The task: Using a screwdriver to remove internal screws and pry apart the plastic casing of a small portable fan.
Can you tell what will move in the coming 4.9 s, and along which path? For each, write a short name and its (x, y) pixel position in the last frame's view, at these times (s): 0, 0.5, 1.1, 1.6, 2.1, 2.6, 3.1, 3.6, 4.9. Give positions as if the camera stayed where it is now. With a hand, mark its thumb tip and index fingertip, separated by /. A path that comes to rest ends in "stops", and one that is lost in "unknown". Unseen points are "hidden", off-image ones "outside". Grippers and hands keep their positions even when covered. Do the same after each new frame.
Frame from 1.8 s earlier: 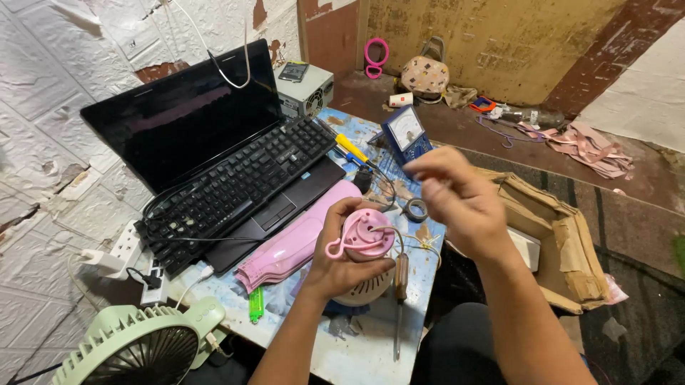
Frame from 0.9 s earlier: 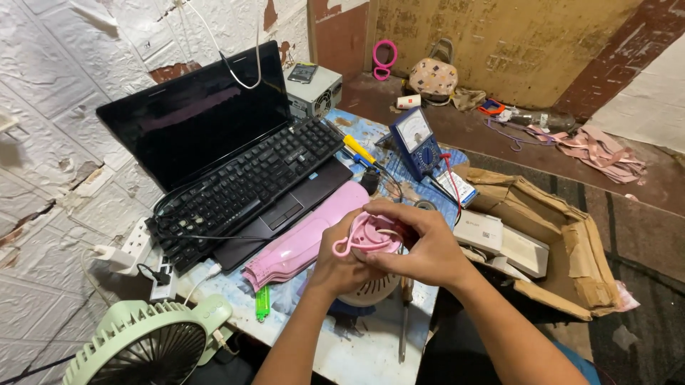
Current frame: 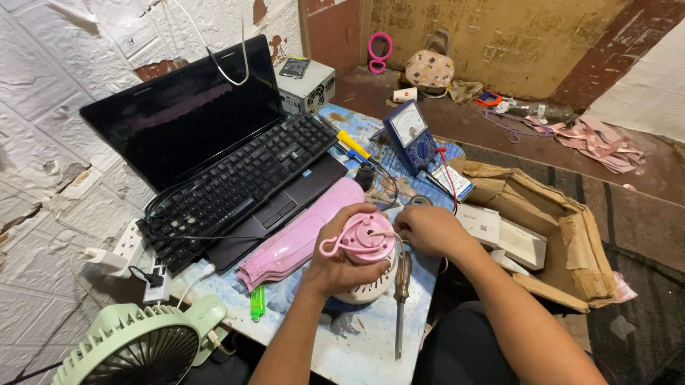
small red-handled screwdriver: hidden hidden (400, 183) (396, 186) (380, 189) (385, 195) stops
right hand: (402, 234)/(398, 229) (374, 213)/(371, 213) (406, 188)/(381, 168) (396, 174)/(394, 163) (383, 181)/(360, 159) (368, 195)/(365, 166) (377, 192)/(370, 172) (384, 184)/(367, 166) (380, 190)/(368, 161)

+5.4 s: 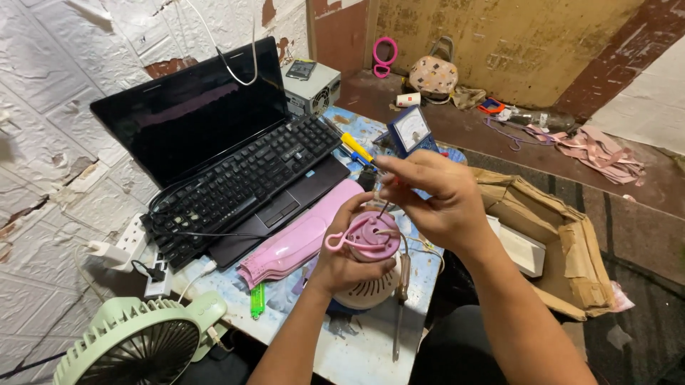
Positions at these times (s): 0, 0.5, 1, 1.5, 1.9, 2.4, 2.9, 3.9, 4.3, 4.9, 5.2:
small red-handled screwdriver: (390, 197) (388, 192) (388, 198) (400, 191) (403, 191) (407, 190) (382, 222) (363, 215) (381, 191) (366, 208) (361, 212)
left hand: (391, 265)/(370, 196) (393, 268)/(368, 193) (393, 264)/(374, 202) (386, 274)/(372, 210) (388, 273)/(374, 210) (390, 272)/(378, 214) (388, 272)/(376, 219) (386, 271)/(383, 214) (390, 268)/(383, 214) (387, 269)/(379, 224) (385, 264)/(385, 252)
right hand: (381, 189)/(376, 161) (387, 189)/(364, 158) (393, 190)/(371, 179) (397, 199)/(397, 193) (377, 233)/(381, 229) (396, 194)/(386, 191) (369, 231)/(358, 229) (364, 225)/(345, 218) (385, 193)/(380, 157) (361, 215)/(342, 181) (353, 227)/(337, 191)

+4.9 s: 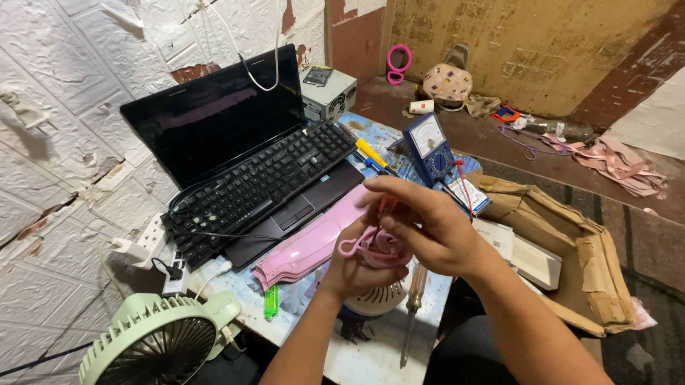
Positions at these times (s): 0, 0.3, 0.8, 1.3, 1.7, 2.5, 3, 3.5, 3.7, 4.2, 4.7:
left hand: (403, 274)/(396, 228) (401, 269)/(401, 257) (415, 273)/(398, 216) (409, 274)/(396, 219) (408, 273)/(396, 222) (396, 248)/(395, 213) (403, 271)/(391, 212) (413, 279)/(401, 219) (411, 270)/(400, 212) (405, 254)/(400, 215) (403, 274)/(387, 226)
right hand: (380, 219)/(363, 185) (372, 230)/(357, 194) (379, 228)/(371, 205) (385, 213)/(358, 202) (375, 226)/(367, 198) (376, 217)/(350, 196) (368, 226)/(359, 195) (365, 225)/(356, 200) (378, 214)/(354, 195) (376, 226)/(361, 191) (384, 221)/(349, 197)

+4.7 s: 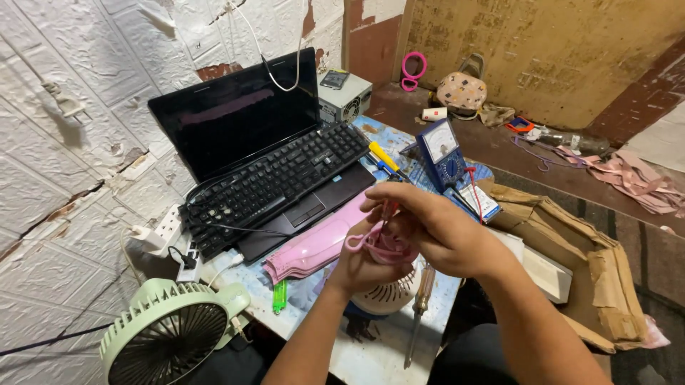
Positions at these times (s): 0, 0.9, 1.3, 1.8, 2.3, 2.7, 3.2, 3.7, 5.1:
small red-handled screwdriver: (385, 215) (392, 218) (400, 222) (461, 214) (441, 288) (427, 285) (423, 291) (424, 294) (426, 289)
left hand: (411, 276)/(398, 229) (414, 281)/(407, 225) (412, 280)/(411, 216) (414, 284)/(404, 220) (412, 287)/(406, 229) (412, 282)/(406, 226) stops
right hand: (396, 221)/(364, 196) (390, 219)/(369, 195) (398, 222)/(380, 204) (457, 218)/(470, 179) (441, 292)/(446, 272) (420, 291)/(427, 272) (425, 291)/(418, 281) (434, 296)/(419, 282) (435, 290)/(422, 276)

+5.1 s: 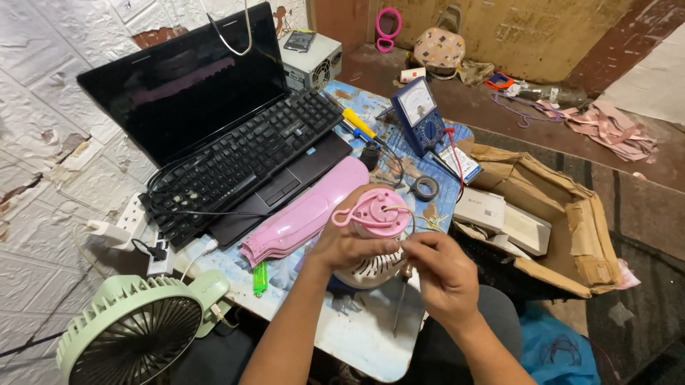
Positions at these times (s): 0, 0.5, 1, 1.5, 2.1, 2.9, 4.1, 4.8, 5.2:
small red-handled screwdriver: (409, 256) (411, 262) (409, 255) (409, 251) (411, 258) (413, 268) (401, 282) stops
left hand: (399, 246)/(391, 193) (398, 249)/(392, 196) (395, 251)/(390, 193) (362, 257)/(372, 182) (367, 250)/(376, 205) (361, 249)/(374, 208) stops
right hand: (418, 256)/(403, 243) (404, 265)/(408, 254) (411, 259)/(408, 240) (420, 253)/(406, 238) (422, 231)/(421, 209) (422, 268)/(428, 247) (406, 278)/(396, 277) (410, 278)/(397, 260) (405, 276)/(398, 269)

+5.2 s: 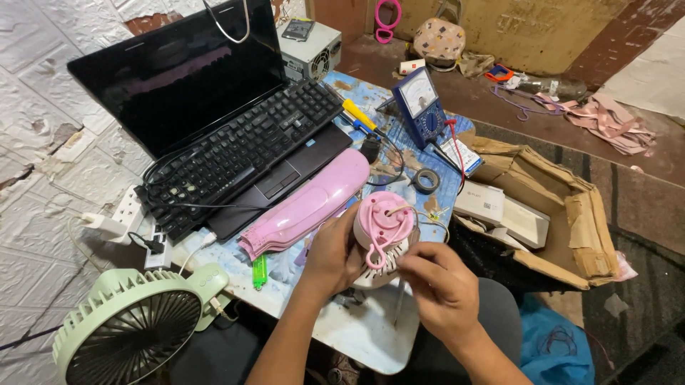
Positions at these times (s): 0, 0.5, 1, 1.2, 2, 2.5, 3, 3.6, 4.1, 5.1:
small red-handled screwdriver: (404, 273) (407, 275) hidden hidden hidden (435, 257) (418, 272) stops
left hand: (366, 240)/(371, 201) (365, 247)/(369, 189) (371, 245)/(381, 207) (361, 247)/(379, 202) (372, 248)/(361, 211) (377, 254)/(363, 210) (373, 252)/(364, 215) (372, 251)/(363, 213) (376, 253)/(365, 215) (378, 255)/(365, 212)
right hand: (406, 269)/(399, 261) (396, 281)/(404, 254) (418, 243)/(413, 223) (422, 240)/(414, 224) (415, 227)/(411, 209) (444, 264)/(446, 243) (399, 287)/(429, 262) (407, 279)/(412, 265) (415, 276)/(413, 260) (414, 274)/(414, 259)

